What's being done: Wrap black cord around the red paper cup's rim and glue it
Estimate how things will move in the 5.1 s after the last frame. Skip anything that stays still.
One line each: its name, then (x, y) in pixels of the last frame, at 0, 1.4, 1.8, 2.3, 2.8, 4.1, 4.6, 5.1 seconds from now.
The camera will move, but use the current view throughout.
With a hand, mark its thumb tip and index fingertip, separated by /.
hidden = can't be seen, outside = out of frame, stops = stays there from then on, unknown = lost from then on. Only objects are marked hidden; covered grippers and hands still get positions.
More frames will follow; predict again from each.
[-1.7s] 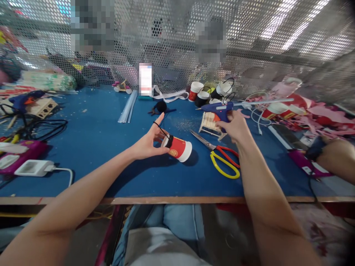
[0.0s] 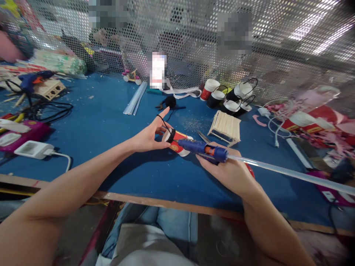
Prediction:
blue hot glue gun: (206, 150) (213, 144) (214, 142) (214, 146) (207, 153) (239, 114) (230, 118) (232, 125)
right hand: (199, 154)/(203, 157) (205, 152)/(202, 154) (207, 151)/(201, 152) (207, 152)/(203, 154) (200, 158)/(203, 161) (229, 122)/(231, 127) (226, 120)/(232, 124) (171, 131)/(172, 137)

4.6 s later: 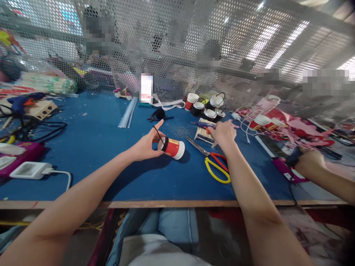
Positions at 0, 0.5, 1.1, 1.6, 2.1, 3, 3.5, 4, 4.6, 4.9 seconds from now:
red and white paper cup: (172, 148) (173, 152) (178, 155) (179, 156) (175, 157) (175, 156) (174, 157) (178, 160) (180, 154) (178, 154)
black cord: (158, 133) (161, 132) (174, 131) (174, 136) (170, 134) (167, 135) (167, 136) (168, 139) (160, 143) (159, 143)
left hand: (164, 153)/(163, 120) (165, 155)/(167, 121) (168, 160)/(170, 125) (168, 161)/(174, 126) (170, 155)/(168, 135) (170, 159)/(169, 147) (169, 157)/(169, 147) (169, 163)/(174, 144) (171, 159)/(167, 123) (169, 158)/(167, 123)
right hand: (207, 126)/(212, 129) (164, 139)/(166, 144) (174, 138)/(178, 143) (175, 140)/(181, 145) (173, 142)/(177, 146) (172, 142)/(175, 145) (171, 143)/(175, 147) (163, 130)/(166, 133) (199, 118)/(195, 121) (209, 134)/(213, 135)

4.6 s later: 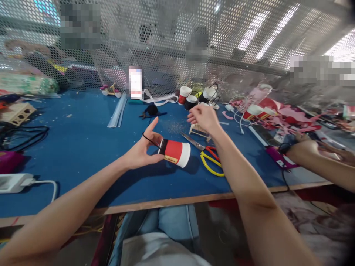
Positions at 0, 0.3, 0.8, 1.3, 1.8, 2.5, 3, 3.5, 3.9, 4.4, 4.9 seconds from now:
red and white paper cup: (174, 151) (172, 151) (170, 149) (164, 146) (165, 142) (165, 142) (165, 143) (166, 143) (167, 145) stops
blue hot glue gun: (202, 121) (201, 120) (200, 114) (189, 142) (189, 152) (187, 154) (189, 151) (190, 152) (193, 149) (193, 145) (191, 143)
left hand: (165, 157)/(158, 119) (163, 156)/(158, 120) (162, 154)/(158, 119) (157, 151)/(153, 117) stops
right hand: (192, 112)/(188, 116) (204, 128)/(207, 129) (197, 126)/(201, 124) (185, 148)/(184, 150) (187, 157)/(184, 154) (187, 157)/(185, 157) (188, 156)/(186, 155) (188, 156)/(188, 156) (189, 155)/(190, 154) (189, 151)/(188, 152) (189, 149)/(188, 151)

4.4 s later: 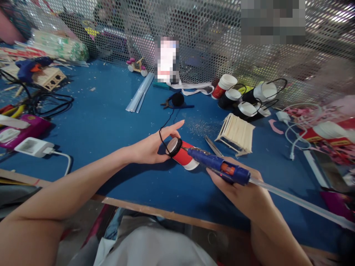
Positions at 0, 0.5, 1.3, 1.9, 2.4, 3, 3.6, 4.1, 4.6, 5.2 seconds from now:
red and white paper cup: (184, 154) (185, 155) (184, 154) (184, 152) (184, 152) (184, 154) (184, 156) (184, 157) (185, 159) (186, 162)
blue hot glue gun: (222, 166) (219, 162) (217, 174) (215, 175) (215, 176) (231, 161) (252, 123) (256, 150) stops
black cord: (163, 140) (163, 140) (165, 138) (165, 138) (165, 137) (165, 139) (166, 141) (166, 141) (167, 143) (184, 136)
left hand: (170, 156)/(185, 121) (171, 157)/(186, 121) (174, 159)/(180, 117) (174, 159)/(180, 117) (173, 158)/(179, 116) (172, 157)/(180, 117) (170, 158)/(184, 121) (171, 159)/(185, 122) (172, 162)/(185, 122) (173, 163)/(187, 125)
right hand: (212, 170)/(210, 170) (213, 167)/(209, 167) (210, 177)/(211, 177) (210, 178)/(209, 178) (210, 179)/(209, 180) (215, 167)/(215, 165) (245, 125)/(251, 137) (206, 132)/(207, 132) (182, 147)/(181, 149) (185, 148)/(188, 151)

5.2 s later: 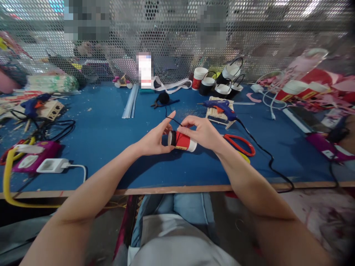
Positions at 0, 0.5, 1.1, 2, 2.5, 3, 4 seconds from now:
red and white paper cup: (183, 140) (185, 142) (185, 144) (184, 144) (184, 146) (180, 147) (179, 147)
left hand: (173, 147)/(175, 111) (174, 149)/(179, 114) (177, 148)/(175, 113) (177, 149)/(178, 114) (176, 147)/(178, 115) (175, 145)/(175, 118) (174, 145)/(175, 117)

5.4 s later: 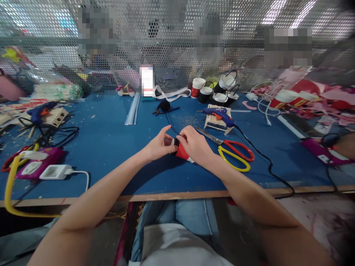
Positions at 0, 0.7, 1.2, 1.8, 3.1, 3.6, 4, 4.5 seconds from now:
red and white paper cup: (181, 151) (191, 159) (192, 153) (186, 149) (181, 143) stops
blue hot glue gun: (222, 115) (222, 115) (218, 113) (217, 110) (204, 143) (204, 144) (207, 141) (208, 138)
black cord: (174, 129) (173, 135) (170, 135) (168, 133) (164, 129) (164, 129) (165, 131) (165, 132)
left hand: (178, 149)/(172, 127) (182, 156)/(186, 141) (182, 154)/(175, 115) (178, 151)/(172, 116) (174, 146)/(167, 114) (174, 146)/(169, 114) (174, 148)/(170, 114) (174, 150)/(173, 115)
right hand: (179, 137)/(181, 140) (168, 127)/(172, 130) (220, 120)/(222, 119) (211, 121)/(216, 122) (201, 149)/(204, 151) (201, 150)/(206, 152) (202, 148)/(207, 150) (205, 143)/(206, 150)

